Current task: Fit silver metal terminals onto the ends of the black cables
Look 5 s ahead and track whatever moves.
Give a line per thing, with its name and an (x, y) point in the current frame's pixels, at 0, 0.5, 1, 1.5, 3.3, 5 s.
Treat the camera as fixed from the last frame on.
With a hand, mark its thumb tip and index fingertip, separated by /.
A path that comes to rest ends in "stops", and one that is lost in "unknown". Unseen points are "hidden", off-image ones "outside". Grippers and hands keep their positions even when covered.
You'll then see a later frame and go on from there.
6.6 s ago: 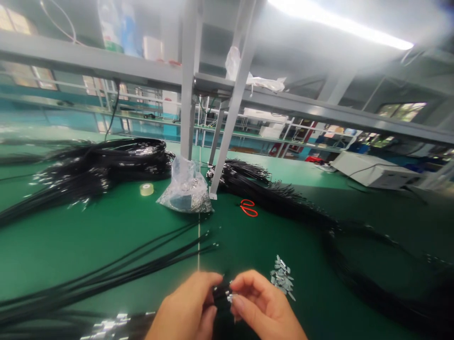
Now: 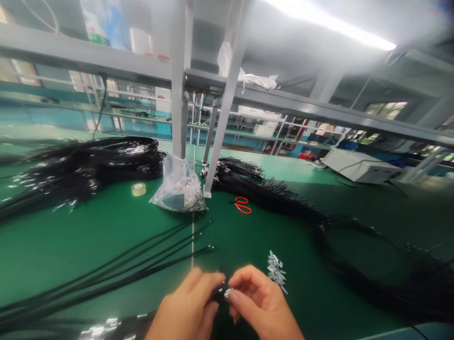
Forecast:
black cable: (219, 293) (224, 303) hidden hidden hidden hidden
black cable: hidden hidden hidden (187, 239) (215, 289) hidden
silver metal terminal: hidden hidden hidden hidden (225, 288) (245, 274)
left hand: (204, 304)/(225, 284) (212, 310)/(218, 301) (112, 303)/(122, 297) (179, 242)/(179, 246) unknown

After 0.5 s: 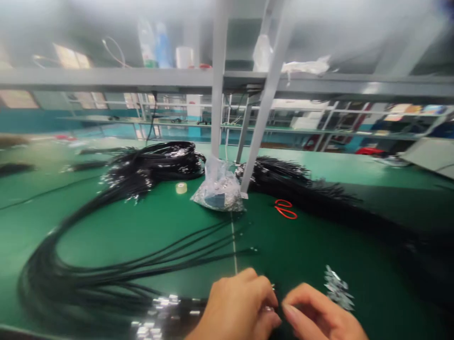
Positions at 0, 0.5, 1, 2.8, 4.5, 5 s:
black cable: hidden hidden (228, 239) (267, 295) hidden (288, 298)
silver metal terminal: hidden hidden hidden (278, 297) (301, 287) (297, 294)
left hand: (264, 316)/(270, 309) (171, 285)/(177, 282) (220, 241)/(221, 245) unknown

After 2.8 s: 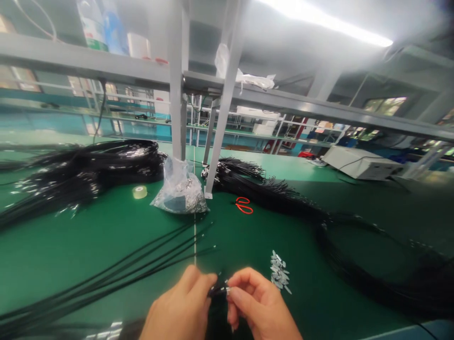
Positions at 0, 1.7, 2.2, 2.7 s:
black cable: (218, 291) hidden (234, 289) (225, 294)
silver metal terminal: (228, 290) (247, 275) (242, 284) (231, 291)
right hand: (226, 289)/(227, 290) (248, 272)/(246, 268) (244, 282)/(245, 283) (233, 287)/(237, 289)

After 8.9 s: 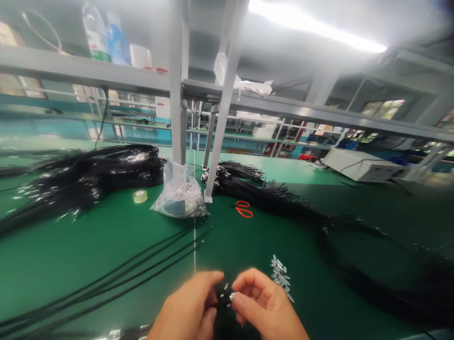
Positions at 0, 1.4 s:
left hand: (203, 308)/(224, 283) (126, 301)/(135, 297)
right hand: (228, 295)/(233, 294) (236, 284)/(233, 288)

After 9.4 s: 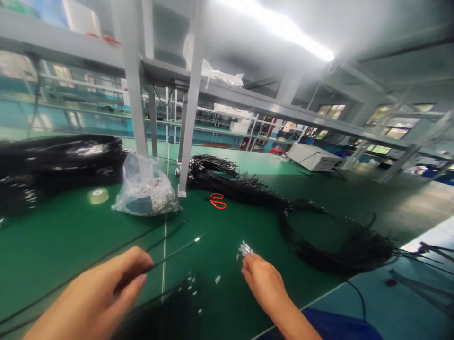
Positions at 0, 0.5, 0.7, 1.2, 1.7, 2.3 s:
black cable: (163, 260) (195, 275) (211, 282) (191, 295) hidden hidden
silver metal terminal: hidden (222, 269) (218, 275) (194, 294) hidden hidden
right hand: (250, 269)/(245, 272) (223, 266)/(225, 270) (219, 272)/(220, 274) (193, 292)/(197, 289) (201, 284)/(208, 306) (223, 279)/(215, 281)

